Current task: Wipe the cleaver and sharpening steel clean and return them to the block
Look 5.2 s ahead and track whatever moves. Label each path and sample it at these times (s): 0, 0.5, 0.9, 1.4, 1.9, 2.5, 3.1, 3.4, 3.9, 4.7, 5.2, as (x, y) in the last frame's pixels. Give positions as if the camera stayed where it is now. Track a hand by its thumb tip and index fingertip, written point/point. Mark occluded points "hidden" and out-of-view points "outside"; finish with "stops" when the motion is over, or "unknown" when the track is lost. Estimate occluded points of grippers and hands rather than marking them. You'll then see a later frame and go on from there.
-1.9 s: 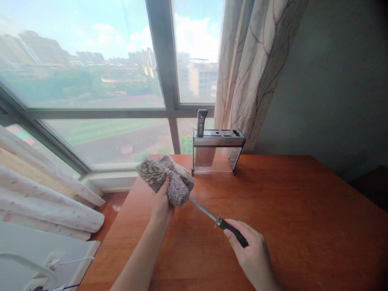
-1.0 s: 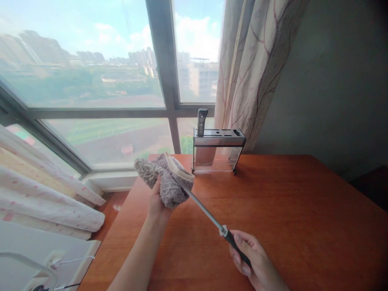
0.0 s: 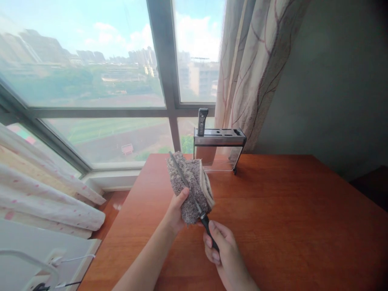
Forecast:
gray fluffy cloth: (190, 186) (173, 180) (191, 186) (176, 180) (192, 187) (202, 200) (194, 185) (205, 195) (204, 195) (205, 193) (207, 198)
black-handled sharpening steel: (195, 202) (200, 219) (202, 196) (204, 210) (205, 201) (215, 199) (217, 203) (212, 200) (207, 196) (204, 192) (214, 183)
left hand: (191, 189)/(195, 184) (167, 178)/(176, 173) (187, 186)/(195, 182) (176, 182)/(181, 173) (193, 190)/(195, 184) (201, 198)/(205, 193) (185, 185)/(191, 181) (197, 202)/(204, 189) (194, 204)/(203, 184) (197, 205)/(204, 186) (198, 209)/(206, 187)
right hand: (210, 222)/(204, 232) (218, 239)/(209, 247) (214, 216)/(211, 221) (218, 230)/(214, 227) (217, 225)/(211, 217) (230, 221)/(226, 212) (230, 226)/(227, 215) (227, 223)/(224, 213) (227, 216)/(220, 206) (224, 211)/(217, 201) (234, 199)/(229, 191)

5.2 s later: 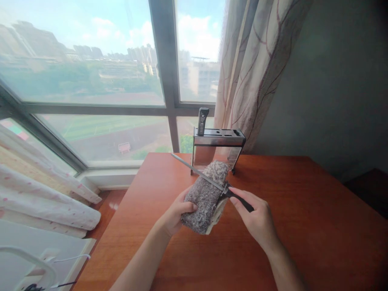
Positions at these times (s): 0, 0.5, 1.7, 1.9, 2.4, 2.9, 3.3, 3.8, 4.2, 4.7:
gray fluffy cloth: (206, 198) (207, 198) (202, 191) (203, 192) (203, 193) (205, 197) (204, 196) (202, 191) (207, 193) (203, 192)
black-handled sharpening steel: (213, 183) (205, 188) (198, 199) (199, 192) (203, 192) (210, 182) (199, 191) (197, 203) (200, 197) (214, 179)
left hand: (197, 209)/(206, 187) (195, 209)/(205, 190) (194, 198)/(200, 184) (194, 200)/(202, 188) (194, 201)/(202, 185) (196, 208)/(205, 188) (195, 208)/(204, 189) (194, 205)/(200, 183) (193, 209)/(203, 190) (193, 204)/(201, 180)
right hand: (233, 200)/(228, 191) (229, 201)/(225, 195) (218, 220)/(213, 211) (220, 213)/(216, 205) (224, 212)/(220, 204) (230, 200)/(226, 194) (223, 207)/(216, 207) (218, 219)/(214, 227) (224, 209)/(219, 218) (231, 200)/(227, 194)

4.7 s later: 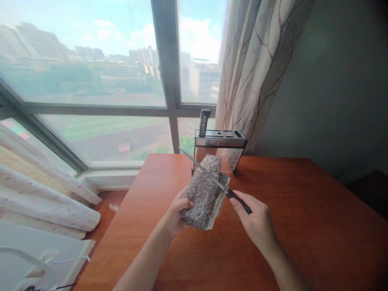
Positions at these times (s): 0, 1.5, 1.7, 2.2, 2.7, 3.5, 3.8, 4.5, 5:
gray fluffy cloth: (204, 193) (193, 186) (186, 183) (184, 182) (174, 178) (188, 175) (189, 180) (195, 185) (199, 188)
black-handled sharpening steel: (216, 180) (198, 211) (199, 218) (208, 222) (210, 226) (237, 214) (226, 213) (211, 210) (206, 197)
left hand: (194, 206)/(202, 182) (188, 191)/(188, 180) (183, 187)/(183, 179) (182, 185)/(181, 181) (174, 181)/(172, 175) (188, 192)/(184, 173) (189, 192)/(187, 177) unknown
right hand: (233, 201)/(229, 196) (213, 229)/(207, 242) (215, 237)/(207, 250) (224, 239)/(217, 243) (228, 248)/(220, 248) (259, 233)/(263, 248) (247, 229)/(236, 244) (225, 226)/(217, 230) (221, 218)/(218, 213)

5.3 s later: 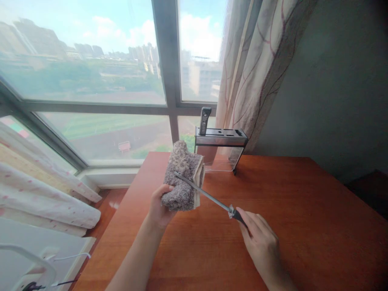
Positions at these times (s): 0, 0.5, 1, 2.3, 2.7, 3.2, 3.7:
gray fluffy cloth: (182, 178) (205, 193) (193, 185) (199, 194) (203, 200) (208, 205) (219, 222)
black-handled sharpening steel: (218, 202) (206, 204) (207, 206) (217, 202) (246, 192) (240, 193) (231, 177)
left hand: (176, 190)/(181, 185) (193, 206)/(203, 191) (182, 196)/(189, 185) (192, 186)/(199, 186) (199, 197)/(205, 189) (191, 195)/(204, 199) (218, 230)/(224, 202)
right hand: (240, 222)/(235, 209) (222, 219)/(215, 236) (224, 220)/(220, 232) (247, 212)/(241, 208) (281, 178)/(272, 188) (267, 155)/(265, 168) (234, 146)/(236, 159)

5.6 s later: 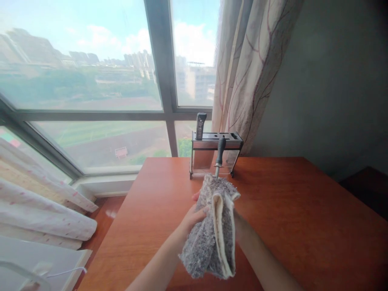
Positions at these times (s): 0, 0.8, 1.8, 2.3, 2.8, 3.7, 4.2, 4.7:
gray fluffy cloth: (211, 228) (216, 227) (249, 226) (221, 185) (217, 179) (228, 168) stops
black-handled sharpening steel: (216, 175) (205, 184) (174, 187) (208, 210) (210, 215) (221, 189) (218, 186) (220, 193)
left hand: (212, 209)/(217, 201) (195, 192)/(199, 187) (173, 180)/(177, 182) (215, 203)/(215, 212) (218, 204)/(218, 218) (218, 206)/(220, 209) (214, 202)/(217, 209) (216, 206)/(217, 217)
right hand: (213, 206)/(203, 200) (204, 209)/(201, 201) (240, 203)/(236, 206) (240, 170)/(223, 172) (218, 170)/(218, 167) (229, 161)/(231, 154) (263, 155)/(234, 152) (236, 173)/(231, 168)

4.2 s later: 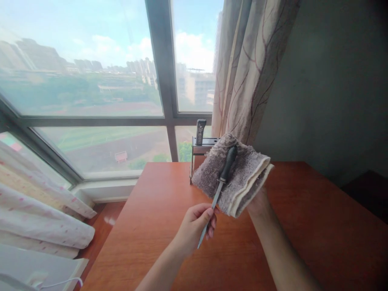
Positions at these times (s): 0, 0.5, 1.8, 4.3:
gray fluffy cloth: (232, 174) (231, 174) (230, 175) (234, 182)
black-handled sharpening steel: (218, 192) (221, 199) (220, 198) (223, 201)
left hand: (215, 208)/(218, 216) (217, 212)/(218, 224) (215, 209)/(215, 225) (218, 212)/(219, 225)
right hand: (263, 161)/(234, 157) (236, 179)/(232, 174) (236, 174)/(229, 165) (238, 177)/(233, 170)

